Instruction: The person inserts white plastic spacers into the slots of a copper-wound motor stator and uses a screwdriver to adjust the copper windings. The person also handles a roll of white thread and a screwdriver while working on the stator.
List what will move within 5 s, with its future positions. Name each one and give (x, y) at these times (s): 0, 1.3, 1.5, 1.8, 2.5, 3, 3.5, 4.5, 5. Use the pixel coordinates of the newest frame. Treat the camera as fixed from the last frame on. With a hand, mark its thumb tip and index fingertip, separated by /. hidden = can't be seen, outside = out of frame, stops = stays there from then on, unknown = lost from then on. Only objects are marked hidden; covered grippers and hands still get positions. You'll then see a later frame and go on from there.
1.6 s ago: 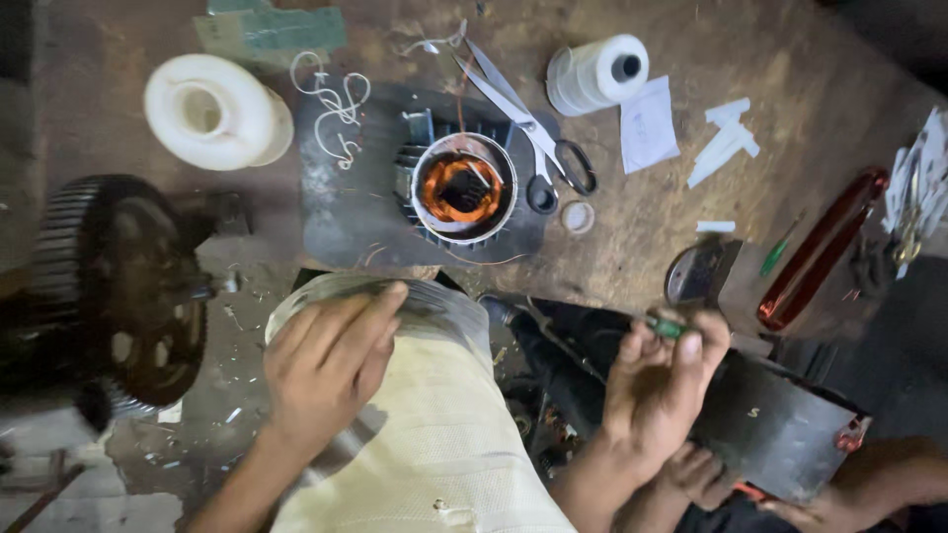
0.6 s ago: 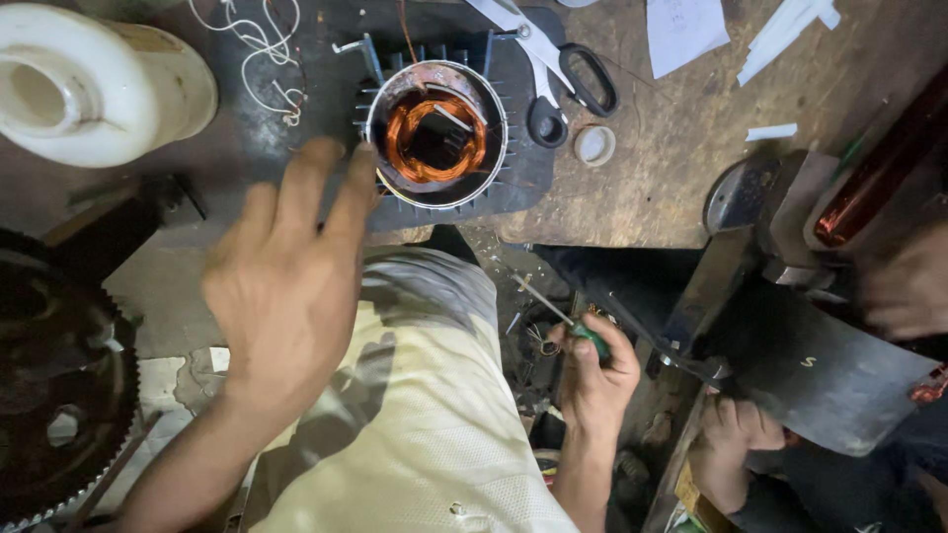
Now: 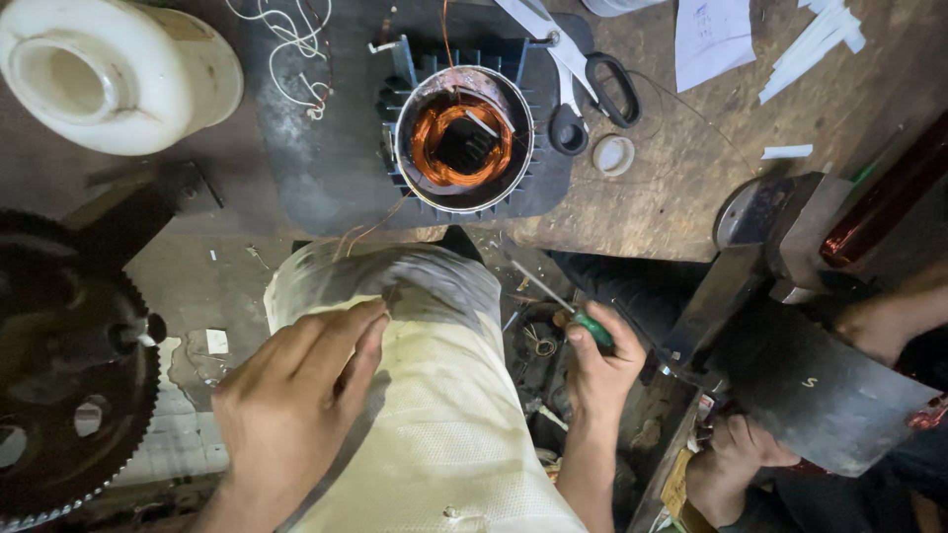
green-handled screwdriver: (570, 309) (545, 300) (529, 274) (527, 280) (511, 285) (511, 280) (506, 292) stops
thin copper lead wire: (397, 210) (395, 262) (395, 268) (395, 270) (400, 264) (408, 261) (398, 271) stops
left hand: (377, 330)/(372, 302) (369, 324)/(367, 302) (370, 327)/(364, 307) (369, 327)/(360, 314) (364, 330)/(356, 315) (366, 328)/(360, 312) (360, 332)/(352, 317) stops
right hand: (572, 329)/(591, 308) (556, 321)/(575, 297) (541, 302)/(558, 279) (534, 298)/(549, 272) (530, 307)/(542, 281) (529, 308)/(542, 284) (523, 317)/(534, 293) stops

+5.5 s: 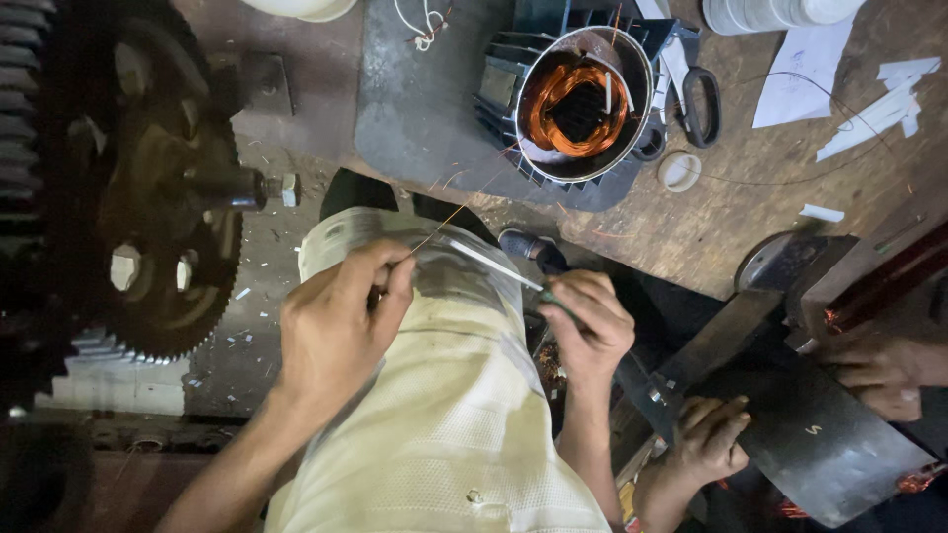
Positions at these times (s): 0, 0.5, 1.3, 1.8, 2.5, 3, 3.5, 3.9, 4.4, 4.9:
green-handled screwdriver: (530, 284) (550, 285) (580, 293) (548, 242) (506, 218) (534, 211) (495, 227) (483, 233) (511, 213) (521, 221)
thin copper lead wire: (447, 221) (454, 212) (437, 204) (426, 199) stops
thin copper lead wire: hidden hidden hidden (423, 102) (414, 102) (418, 102) (414, 107) (414, 117) stops
left hand: (410, 271)/(394, 251) (403, 259)/(386, 237) (448, 126)/(502, 77) (346, 122)/(350, 104) (314, 128)/(322, 116) (313, 144)/(320, 126) (306, 153)/(317, 133) (308, 170)/(316, 148) (304, 183)/(311, 166) (295, 183)/(306, 163)
right hand: (540, 304)/(558, 281) (563, 314)/(583, 293) (586, 322)/(613, 307) (554, 276)/(582, 255) (519, 245)/(542, 220) (539, 239)/(561, 219) (509, 255)/(531, 233) (502, 263)/(521, 242) (521, 247)/(540, 226) (533, 253)/(557, 229)

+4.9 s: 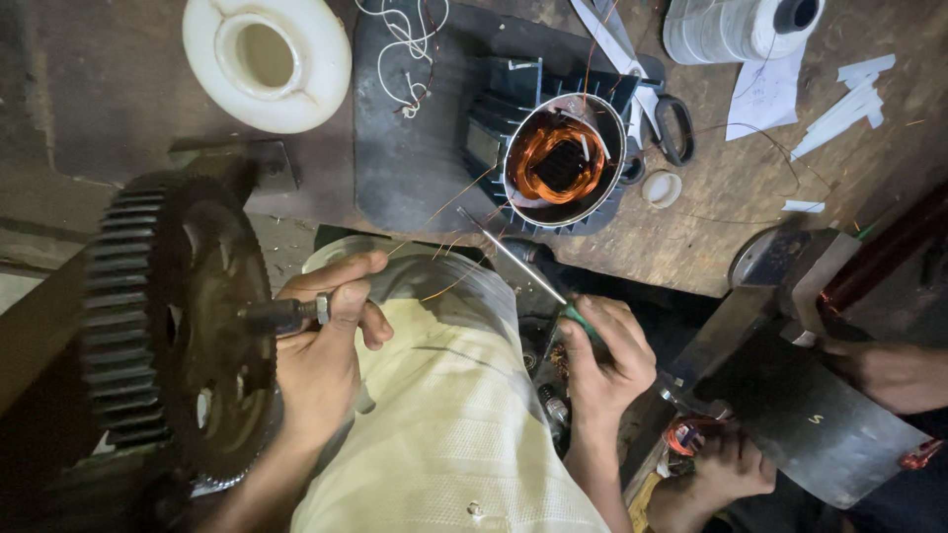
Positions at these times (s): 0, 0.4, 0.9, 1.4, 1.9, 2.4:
green-handled screwdriver: (548, 289) (527, 294) (519, 301) (538, 302) (695, 357) (689, 354)
thin copper lead wire: (440, 210) (438, 211) (442, 211) (473, 177) stops
left hand: (355, 293)/(360, 271) (357, 289)/(360, 268) (359, 288)/(364, 268) (360, 304)/(345, 261) (661, 315)/(669, 253) (587, 315)/(604, 307)
right hand: (561, 316)/(581, 295) (539, 318)/(557, 299) (541, 331)/(561, 313) (563, 339)/(585, 321) (702, 396)/(736, 386) (691, 379)/(722, 370)

